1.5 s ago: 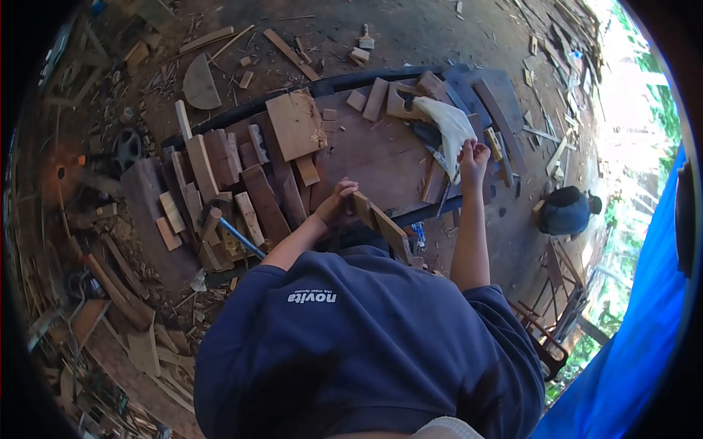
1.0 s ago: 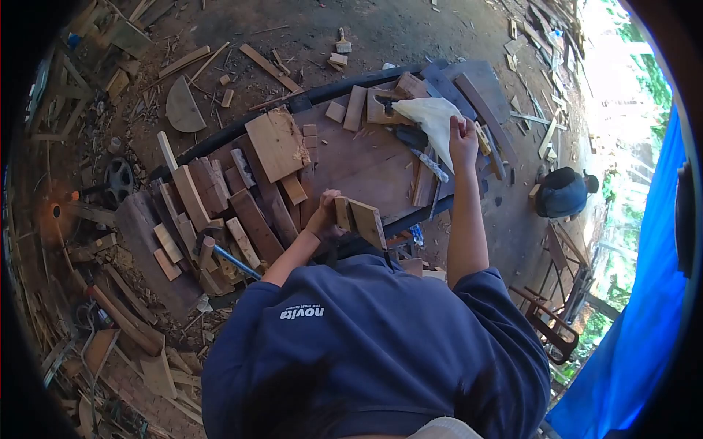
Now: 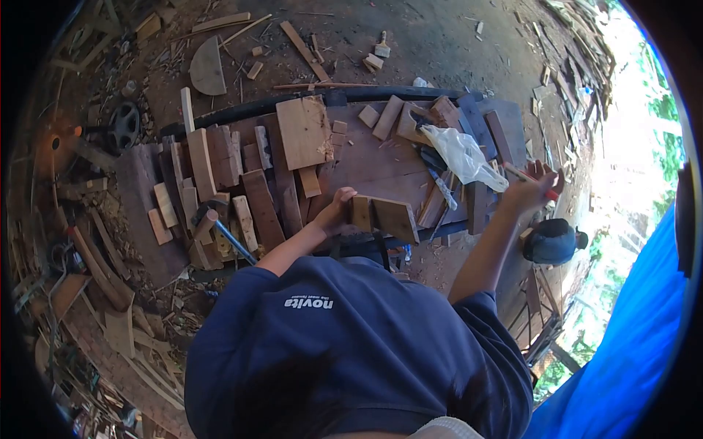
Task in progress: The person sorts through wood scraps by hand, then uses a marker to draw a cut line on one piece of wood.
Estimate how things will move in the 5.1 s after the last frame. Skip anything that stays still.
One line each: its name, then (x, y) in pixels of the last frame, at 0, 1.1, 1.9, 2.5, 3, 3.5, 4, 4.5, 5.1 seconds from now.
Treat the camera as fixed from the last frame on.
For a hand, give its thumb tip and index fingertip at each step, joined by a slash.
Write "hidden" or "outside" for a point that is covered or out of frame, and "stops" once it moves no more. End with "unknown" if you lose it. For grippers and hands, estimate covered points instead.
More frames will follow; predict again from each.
red and white marker: (527, 180) (414, 223) (430, 250) (431, 262) (441, 242) (414, 239) (406, 231) (412, 222) (415, 228)
red marker cap: (551, 195) (420, 227) (431, 250) (433, 262) (443, 239) (424, 217) (406, 215) (411, 210) (418, 202)
long flat grey-brown plank: (393, 218) (414, 214) (425, 228) (385, 201) stops
short flat wooden board: (361, 213) (378, 210) (386, 221) (352, 214) (360, 215) stops
left hand: (359, 225)/(355, 193) (367, 224)/(372, 191) (366, 233)/(374, 205) (351, 222)/(355, 201) (350, 242)/(346, 207) (360, 234)/(346, 207) stops
right hand: (549, 168)/(549, 162) (403, 220)/(409, 224) (415, 239)/(420, 238) (425, 257)/(429, 250) (435, 236)/(437, 237) (416, 212)/(412, 220) (403, 219)/(399, 218) (406, 214)/(409, 213) (410, 219)/(415, 214)

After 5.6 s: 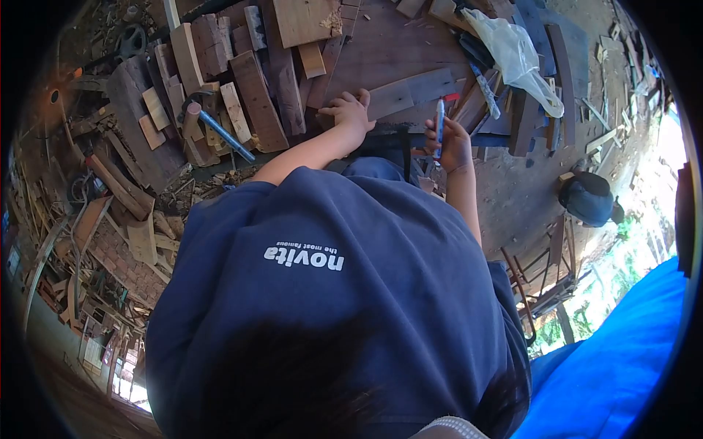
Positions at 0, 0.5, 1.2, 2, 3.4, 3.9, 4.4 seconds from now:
red and white marker: (439, 130) (437, 124) (421, 96) (422, 99) (423, 106) stops
right hand: (449, 116)/(434, 114) (439, 108)/(433, 112) (416, 93)/(424, 94) (416, 97)/(424, 99) (420, 107)/(426, 108) stops

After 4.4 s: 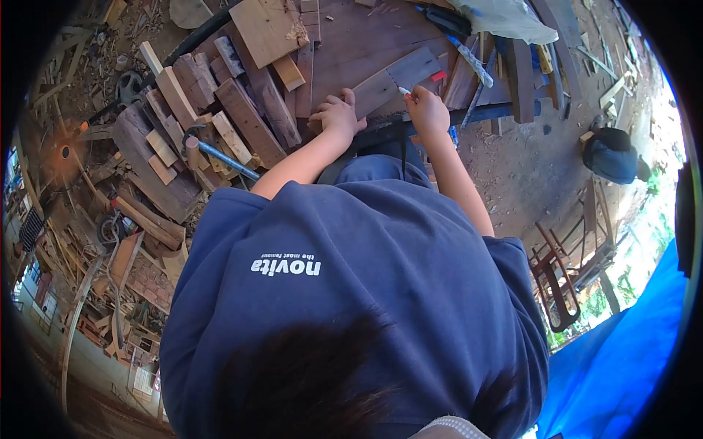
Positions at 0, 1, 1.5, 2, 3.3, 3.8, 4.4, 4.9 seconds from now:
red and white marker: (409, 94) (413, 100) (417, 113) (425, 99) (412, 88) (426, 82) (405, 87) (402, 87)
left hand: (363, 121)/(341, 91) (363, 121)/(342, 92) (364, 122)/(342, 92) (363, 126)/(342, 98) (380, 110)/(368, 69) (379, 109)/(366, 70) unknown
right hand: (408, 96)/(413, 98) (410, 102)/(415, 104) (416, 114)/(424, 117) (414, 99)/(423, 103) (411, 91)/(419, 87) (443, 80)/(414, 69) (387, 75)/(391, 75) (384, 75)/(388, 76)

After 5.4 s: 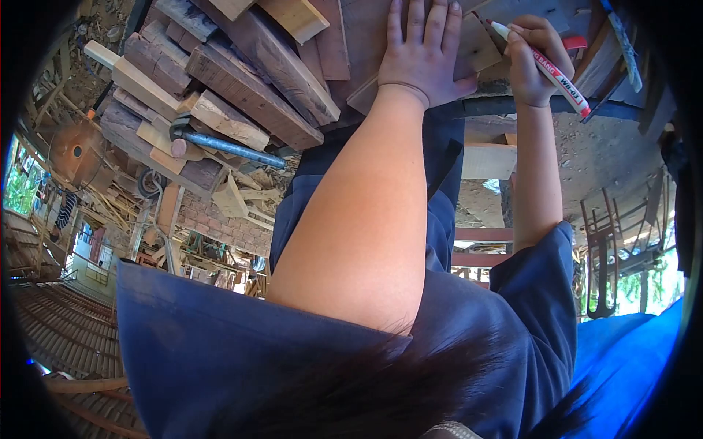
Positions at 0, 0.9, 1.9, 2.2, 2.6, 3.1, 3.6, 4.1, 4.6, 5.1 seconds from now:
red and white marker: (543, 66) (533, 72) (538, 80) (542, 94) (535, 88) (544, 96) (541, 93) (544, 94) (548, 75) (532, 73)
right hand: (510, 30)/(514, 36) (506, 34)/(509, 41) (514, 43)/(518, 49) (519, 56)/(524, 63) (513, 51)/(517, 58) (520, 56)/(524, 62) (518, 54)/(522, 62) (520, 58)/(525, 65) (524, 42)/(527, 49) (505, 40)/(511, 45)

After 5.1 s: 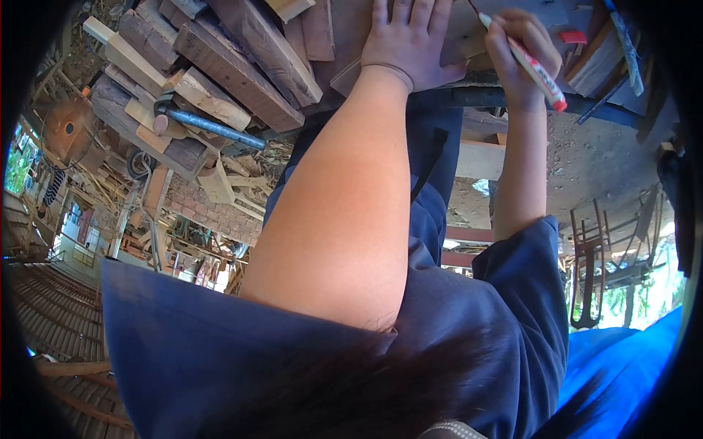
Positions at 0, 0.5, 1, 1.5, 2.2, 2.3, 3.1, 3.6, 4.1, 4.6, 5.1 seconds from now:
red and white marker: (525, 59) (577, 82) (510, 181) (421, 377) (403, 423) (415, 429) hidden hidden hidden hidden hidden
red marker cap: (572, 36) (572, 36) (514, 144) (289, 298) (299, 380) (319, 397) (634, 88) hidden hidden hidden hidden
long flat grey-brown plank: (507, 11) (507, 11) (507, 11) (507, 11) (507, 11) (507, 11) (507, 11) (513, 12) (471, 28) (421, 54) (477, 54)
short flat wooden board: (445, 44) (445, 44) (445, 44) (445, 44) (445, 44) (445, 44) (445, 44) (418, 56) (302, 19) (149, 110) (139, 140)
left hand: (460, 65)/outside (460, 51)/outside (474, 80)/outside (260, 345)/(317, 315) (267, 423)/(314, 381) outside/(329, 396) (298, 122)/(292, 117) (371, 107)/(346, 75) (303, 102)/(224, 52) (177, 127)/(141, 138) (152, 144)/(145, 147)
right hand: (498, 25)/(505, 31) (580, 56)/(587, 38) (519, 162)/(532, 147) (351, 377)/(344, 408) (315, 438)/(332, 438) outside unknown

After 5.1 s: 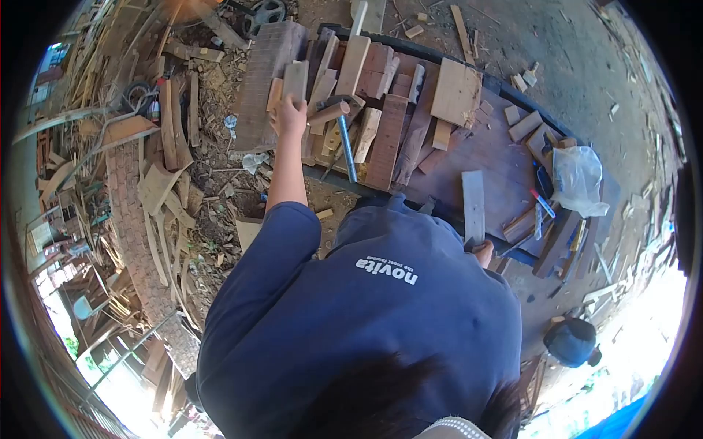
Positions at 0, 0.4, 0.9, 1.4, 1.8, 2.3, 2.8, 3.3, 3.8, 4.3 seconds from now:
long flat grey-brown plank: (473, 209) (476, 215) (469, 221) (467, 222) (472, 229) (478, 223) (481, 231) (492, 219) (493, 215) (496, 200)
small pale wood block: (368, 135) (368, 135) (371, 127) hidden hidden hidden hidden (457, 179) (446, 164) (403, 139)
long tan wood block: (353, 66) (353, 66) (353, 66) (353, 66) (353, 60) (398, 67) (457, 179) (464, 163) stops
left hand: (307, 103)/(290, 95) (357, 116)/(354, 109) (364, 116)/(364, 108) (362, 67)/(334, 51) (358, 72)/(334, 45) (398, 79)/(374, 52) (450, 188)/(440, 160) (453, 192)/(445, 168) (443, 180)/(428, 168) (411, 155)/(398, 142)
right hand: (464, 243)/(485, 238) (462, 245)/(482, 247) (450, 247)/(470, 253) (446, 249)/(465, 257) (448, 251)/(465, 257) (454, 245)/(469, 250) (457, 254)/(469, 259) (471, 246)/(484, 252) (469, 243)/(484, 245) (473, 225)/(494, 232)

